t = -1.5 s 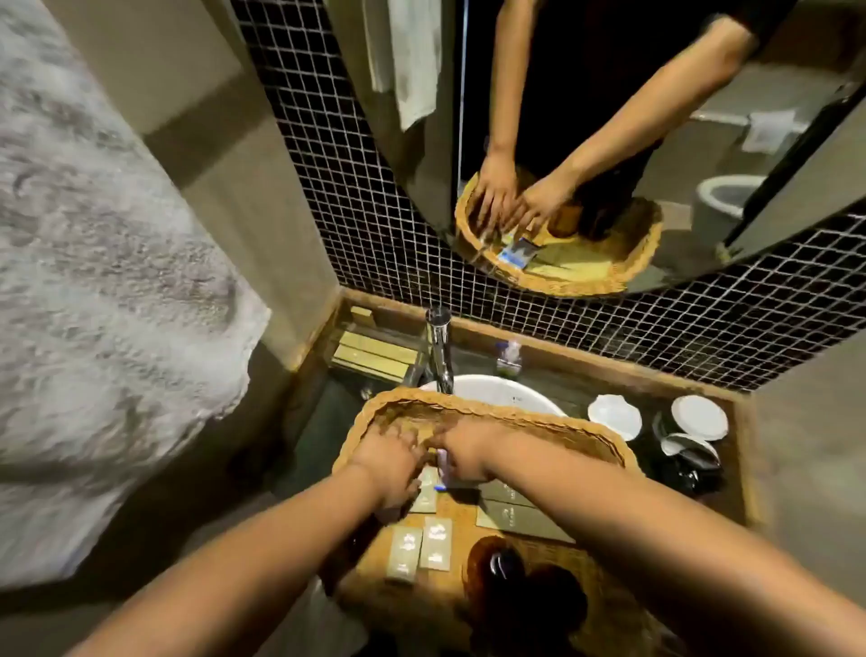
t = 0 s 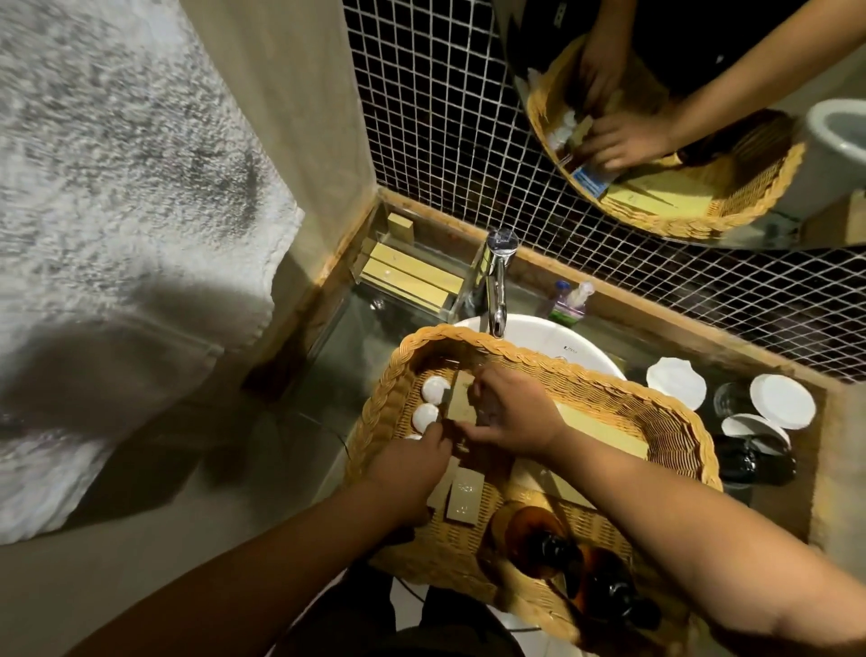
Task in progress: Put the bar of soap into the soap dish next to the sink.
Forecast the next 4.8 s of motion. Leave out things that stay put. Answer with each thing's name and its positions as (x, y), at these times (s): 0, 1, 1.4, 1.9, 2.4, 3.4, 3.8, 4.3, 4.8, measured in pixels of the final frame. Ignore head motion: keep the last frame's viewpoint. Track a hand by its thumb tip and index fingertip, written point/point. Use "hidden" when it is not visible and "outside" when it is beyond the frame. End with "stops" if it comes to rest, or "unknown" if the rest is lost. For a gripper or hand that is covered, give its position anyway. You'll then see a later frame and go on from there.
small beige soap box: (461, 397) (440, 243) (434, 239) (427, 234) (422, 231) stops
small beige soap box: (441, 484) (398, 221) hidden hidden hidden (388, 219) stops
left hand: (424, 513)/(449, 440) (387, 246)/(410, 195) (397, 232)/(401, 213) (397, 233)/(400, 236) (401, 244)/(408, 220) (406, 268)/(398, 220) (405, 268)/(404, 222) (415, 283)/(405, 240) (475, 492)/(467, 451)
right hand: (457, 425)/(472, 392) (450, 248)/(449, 225) (431, 240)/(433, 228) (424, 251)/(429, 226) (430, 253)/(434, 231) (396, 262)/(414, 222) (400, 267)/(416, 237) (433, 293)/(441, 242) (500, 449)/(492, 415)

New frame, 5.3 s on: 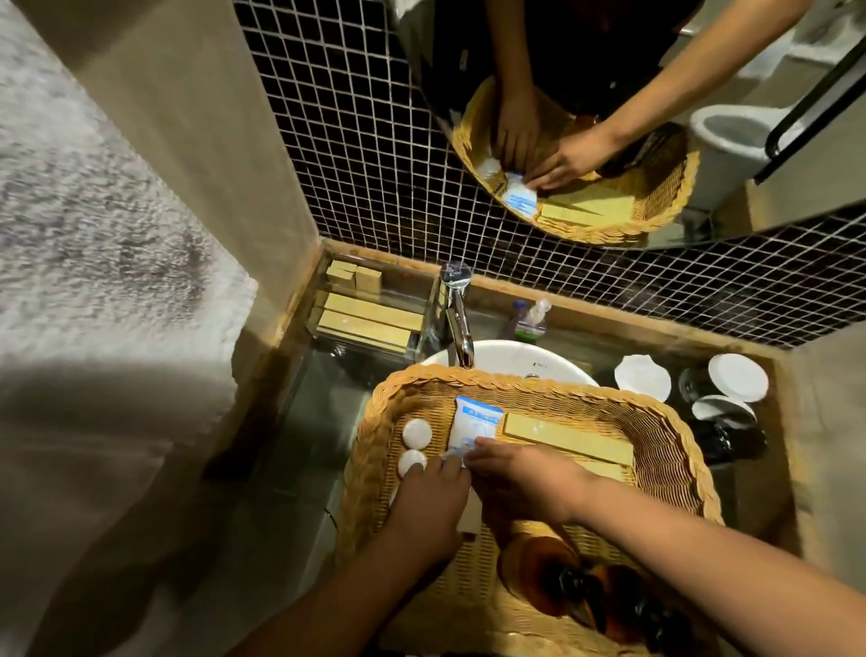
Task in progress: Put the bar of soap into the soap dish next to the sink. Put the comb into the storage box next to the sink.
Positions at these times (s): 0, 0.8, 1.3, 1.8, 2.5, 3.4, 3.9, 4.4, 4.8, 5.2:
small beige soap box: (470, 512) (383, 290) hidden hidden hidden (364, 281) stops
left hand: (471, 527)/(468, 465) (367, 313)/(370, 255) (357, 309)/(350, 284) (361, 313)/(358, 285) (358, 319)/(352, 268) (465, 401)/(474, 357) (534, 496)/(531, 446) (527, 520)/(528, 454) (539, 530)/(532, 464) (532, 530)/(545, 459)
right hand: (487, 492)/(464, 462) (385, 288)/(383, 264) (368, 275)/(360, 256) (360, 310)/(371, 302) (357, 314)/(366, 271) (466, 423)/(461, 392) (551, 489)/(538, 462) (566, 526)/(551, 488) (565, 523)/(555, 462) (572, 521)/(557, 487)

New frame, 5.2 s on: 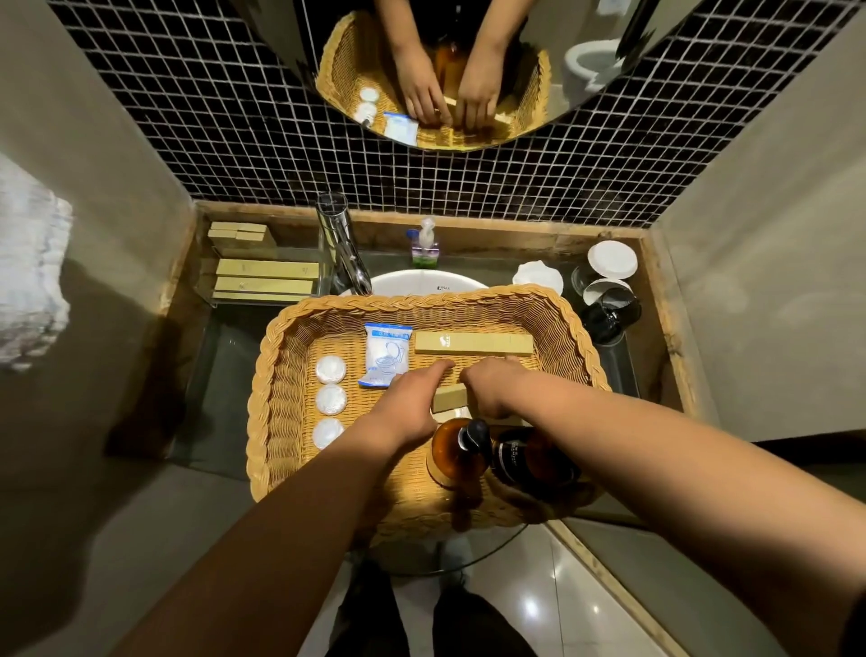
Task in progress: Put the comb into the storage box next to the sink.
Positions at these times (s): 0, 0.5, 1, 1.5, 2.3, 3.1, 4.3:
flat beige comb packets: (457, 401) (454, 380) (423, 338) (322, 265) (220, 253) (227, 258) (234, 263)
left hand: (450, 425)/(452, 362) (430, 402)/(445, 348) (412, 343)/(412, 313) (298, 249)/(305, 222) (180, 264)/(172, 255) (242, 311)/(220, 277) (238, 320)/(219, 283)
right hand: (485, 408)/(470, 386) (466, 392)/(454, 368) (420, 360)/(428, 333) (332, 259)/(328, 238) (259, 269)/(252, 212) (269, 283)/(258, 249) (278, 295)/(248, 279)

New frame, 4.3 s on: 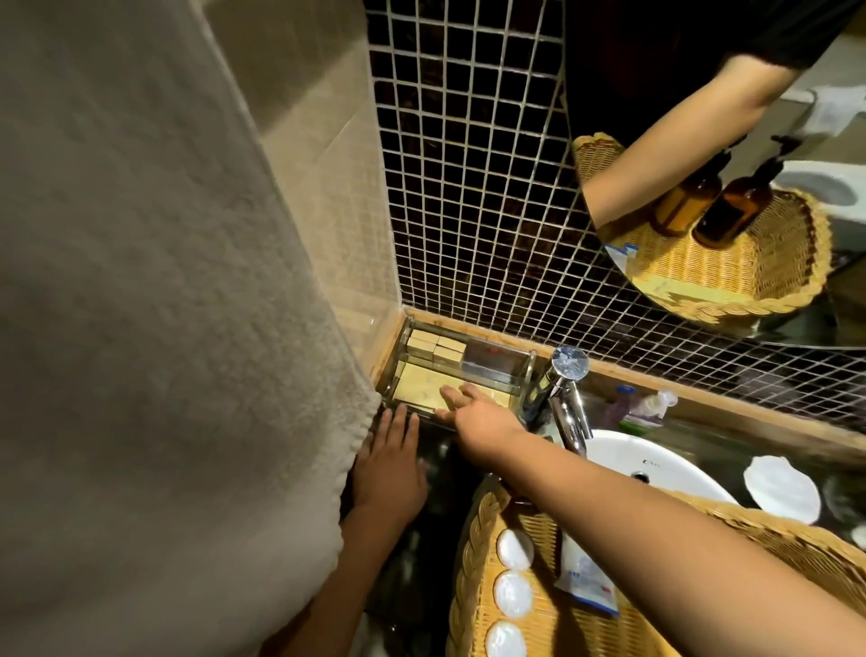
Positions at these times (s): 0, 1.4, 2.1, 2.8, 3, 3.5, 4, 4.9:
flat beige comb packets: (436, 390) (462, 407) stops
long beige toothpaste box: (660, 540) (660, 540) (660, 540) (666, 556) (668, 541) (528, 394) (449, 385) (443, 379)
left hand: (422, 453)/(412, 404) (438, 458)/(438, 398) (636, 526)/(662, 493) (677, 605)/(687, 557) (678, 586)/(691, 537) (485, 449)/(526, 381) (416, 433)/(434, 363) (432, 431)/(431, 372)
right hand: (468, 432)/(437, 401) (461, 456)/(467, 423) (685, 607)/(642, 535) (743, 608)/(717, 564) (738, 599)/(711, 546) (577, 447)/(535, 397) (477, 415)/(448, 372) (467, 397)/(446, 362)

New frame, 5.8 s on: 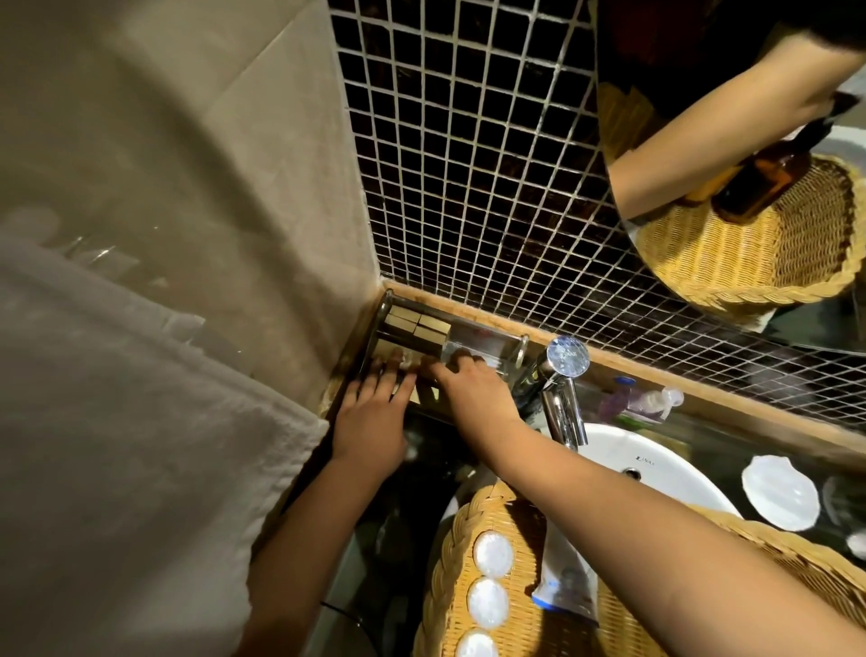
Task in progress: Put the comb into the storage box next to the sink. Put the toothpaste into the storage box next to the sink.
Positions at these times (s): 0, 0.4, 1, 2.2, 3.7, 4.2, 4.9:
long beige toothpaste box: (422, 362) (435, 367) (439, 368) (458, 401) (458, 401) hidden hidden
blue and white sachet: (567, 574) (567, 574) (567, 574) (567, 574) (574, 504) (488, 358) (484, 328)
left hand: (405, 420)/(411, 357) (408, 423)/(414, 361) (426, 411)/(423, 360) (445, 431)/(459, 355) (548, 511)/(592, 434) (451, 370)/(469, 286) (463, 349)/(463, 299)
right hand: (455, 392)/(434, 354) (436, 419)/(444, 366) (427, 415)/(455, 381) (485, 483)/(469, 394) (569, 514)/(585, 449) (505, 388)/(496, 358) (486, 350)/(514, 311)

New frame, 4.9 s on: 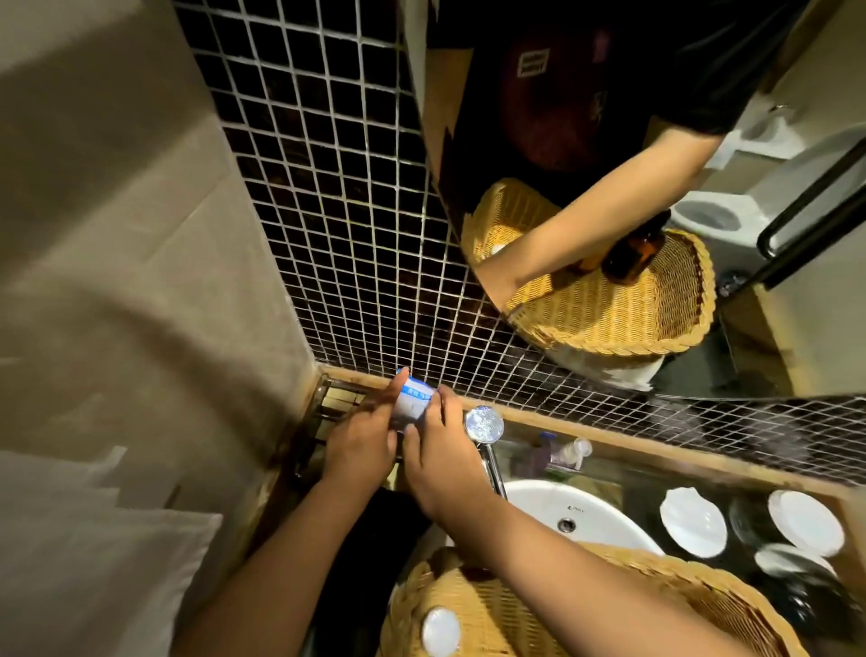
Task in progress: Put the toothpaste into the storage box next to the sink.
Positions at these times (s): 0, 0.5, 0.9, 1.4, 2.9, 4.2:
blue and white sachet: (413, 404) (417, 407) (406, 423) (407, 427) (415, 414) (411, 421)
left hand: (396, 425)/(392, 378) (404, 438)/(398, 382) (410, 476)/(413, 411) (397, 456)/(400, 408) (407, 482)/(404, 416) (397, 492)/(392, 426)
right hand: (413, 426)/(436, 386) (398, 430)/(436, 393) (381, 460)/(416, 421) (372, 462)/(407, 422) (381, 454)/(408, 409) (407, 523)/(438, 458)

